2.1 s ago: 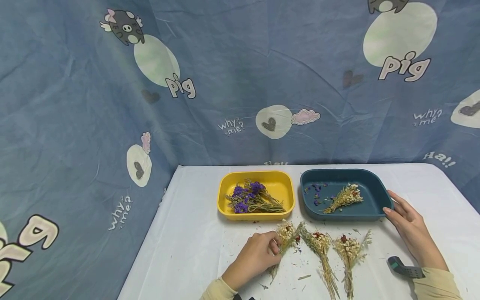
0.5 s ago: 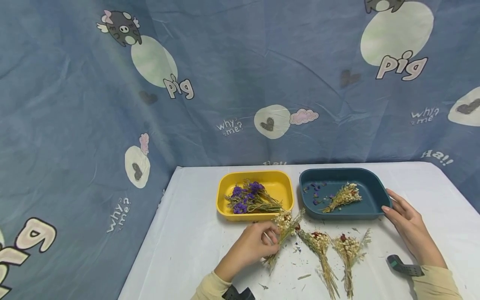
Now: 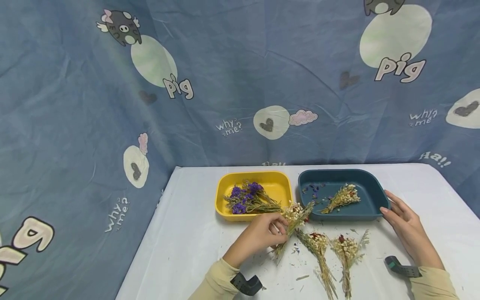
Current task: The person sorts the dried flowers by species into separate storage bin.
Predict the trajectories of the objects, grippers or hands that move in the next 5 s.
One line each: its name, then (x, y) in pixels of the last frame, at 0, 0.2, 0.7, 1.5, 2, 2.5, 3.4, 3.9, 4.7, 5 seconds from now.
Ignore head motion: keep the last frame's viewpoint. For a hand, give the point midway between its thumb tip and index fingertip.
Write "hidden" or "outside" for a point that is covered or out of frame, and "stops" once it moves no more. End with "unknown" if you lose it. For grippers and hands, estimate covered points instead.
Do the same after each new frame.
cream and red dried flower bunch: (293, 223) (296, 216) (302, 203) (320, 188) (326, 185) (331, 187) (333, 190) stops
left hand: (282, 232) (284, 225) (292, 212) (308, 196) (314, 190) (318, 192) (319, 196) (321, 195) (315, 206) (317, 220)

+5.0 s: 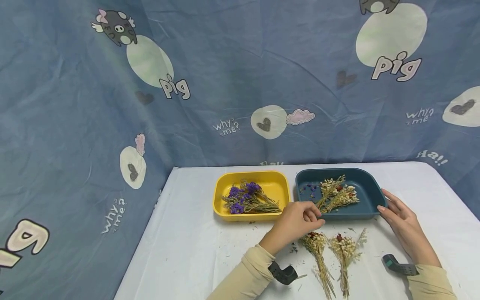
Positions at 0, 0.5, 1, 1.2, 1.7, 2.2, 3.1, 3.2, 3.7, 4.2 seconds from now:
cream and red dried flower bunch: (317, 252) (317, 252) (317, 252) (318, 251) (312, 249) (309, 246) (310, 245) (311, 245) (315, 244) (318, 246)
left hand: (314, 220) (310, 248) (312, 267) (311, 266) (300, 260) (297, 249) (295, 248) (296, 248) (300, 249) (304, 252)

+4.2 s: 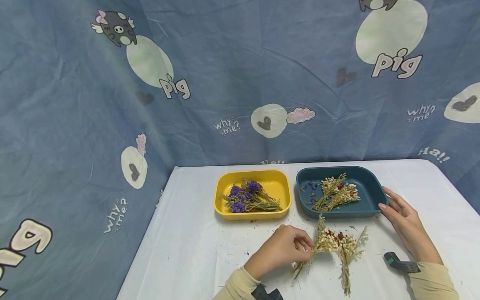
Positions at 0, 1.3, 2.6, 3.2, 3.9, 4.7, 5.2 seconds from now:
cream and red dried flower bunch: (319, 244) (318, 239) (317, 203) (323, 189) (340, 188) (347, 200) (349, 201)
left hand: (305, 251) (304, 245) (306, 206) (312, 192) (326, 189) (333, 204) (335, 206)

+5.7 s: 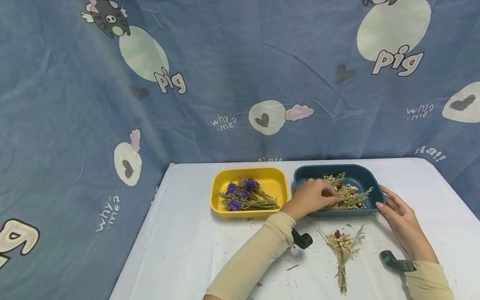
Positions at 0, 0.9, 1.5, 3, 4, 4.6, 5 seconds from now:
left hand: (330, 200) (327, 213) (336, 254) (322, 254) (322, 252) stops

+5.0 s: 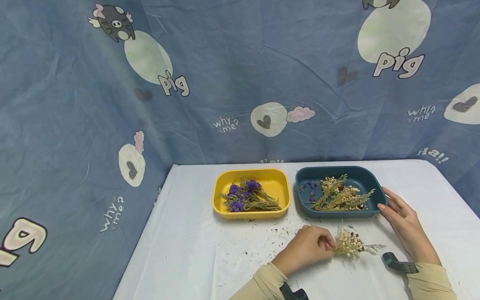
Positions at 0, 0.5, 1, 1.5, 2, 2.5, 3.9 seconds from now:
cream and red dried flower bunch: (342, 245) (340, 241) (340, 238) (338, 231) (329, 213) (325, 202) (333, 191)
left hand: (326, 250) (325, 248) (324, 244) (322, 237) (315, 223) (310, 209) (320, 195)

